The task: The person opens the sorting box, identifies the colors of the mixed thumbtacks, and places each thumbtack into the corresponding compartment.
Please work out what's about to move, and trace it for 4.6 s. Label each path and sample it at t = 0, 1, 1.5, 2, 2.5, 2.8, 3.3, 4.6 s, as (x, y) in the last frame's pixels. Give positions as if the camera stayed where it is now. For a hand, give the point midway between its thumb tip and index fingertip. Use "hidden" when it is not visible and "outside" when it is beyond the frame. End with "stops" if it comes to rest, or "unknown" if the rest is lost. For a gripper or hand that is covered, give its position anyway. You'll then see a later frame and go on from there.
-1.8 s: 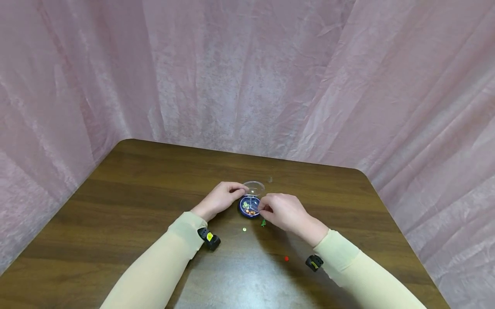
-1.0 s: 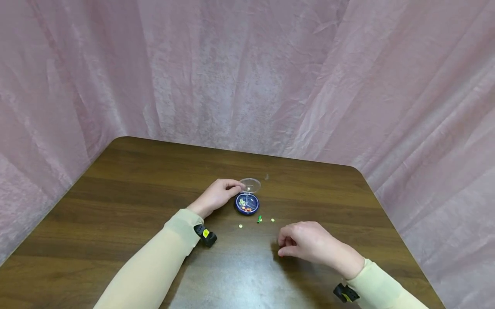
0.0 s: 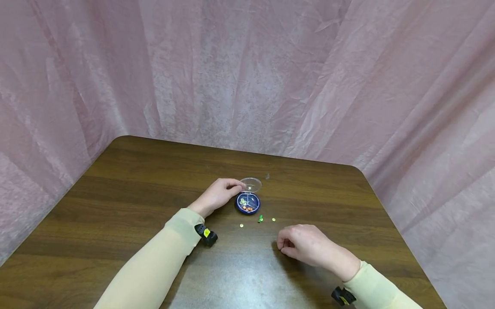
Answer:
red thumbtack: hidden (276, 236) hidden hidden hidden hidden (270, 200) hidden
right hand: (281, 248) (276, 235) (275, 234) (277, 233) (278, 231) (268, 222) (268, 203) (247, 201)

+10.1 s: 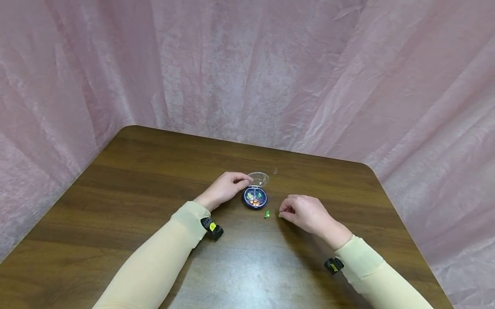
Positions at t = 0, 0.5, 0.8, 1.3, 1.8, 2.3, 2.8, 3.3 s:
green thumbtack: (279, 215) (280, 215) (277, 214) (270, 208) (273, 204) (279, 201) (269, 193) (262, 194)
right hand: (279, 214) (280, 214) (277, 214) (269, 210) (273, 206) (278, 204) (268, 194) (263, 194)

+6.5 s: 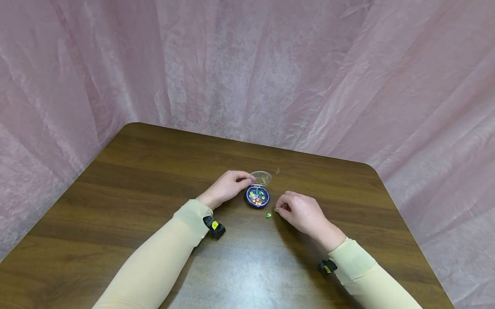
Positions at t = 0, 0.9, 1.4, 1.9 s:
green thumbtack: (275, 210) (279, 202) (280, 201) hidden

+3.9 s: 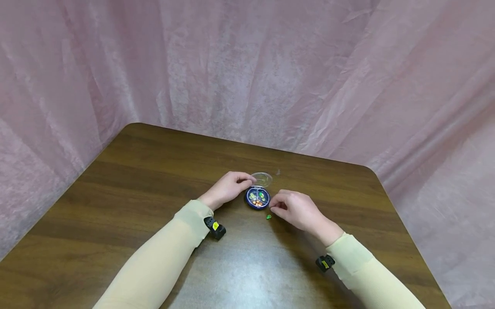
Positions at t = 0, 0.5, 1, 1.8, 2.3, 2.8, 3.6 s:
green thumbtack: (268, 217) (267, 218) (272, 220) (279, 224) (278, 224) (279, 224) (269, 216)
right hand: (269, 208) (266, 218) (268, 217) (277, 217) (277, 223) (277, 223) (269, 216)

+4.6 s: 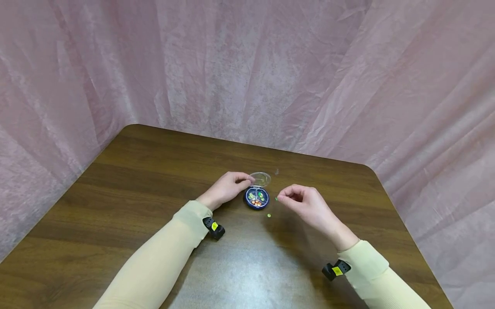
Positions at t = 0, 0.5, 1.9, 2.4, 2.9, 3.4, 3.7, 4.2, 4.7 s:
green thumbtack: (277, 198) (279, 188) hidden hidden hidden hidden hidden hidden hidden
green thumbtack: (269, 215) (269, 215) (269, 215) (269, 215) (268, 215) (267, 215) (264, 214) (263, 207) (265, 205)
right hand: (276, 198) (277, 188) (267, 197) (269, 213) (267, 214) (267, 214) (264, 213) (263, 208) (266, 207)

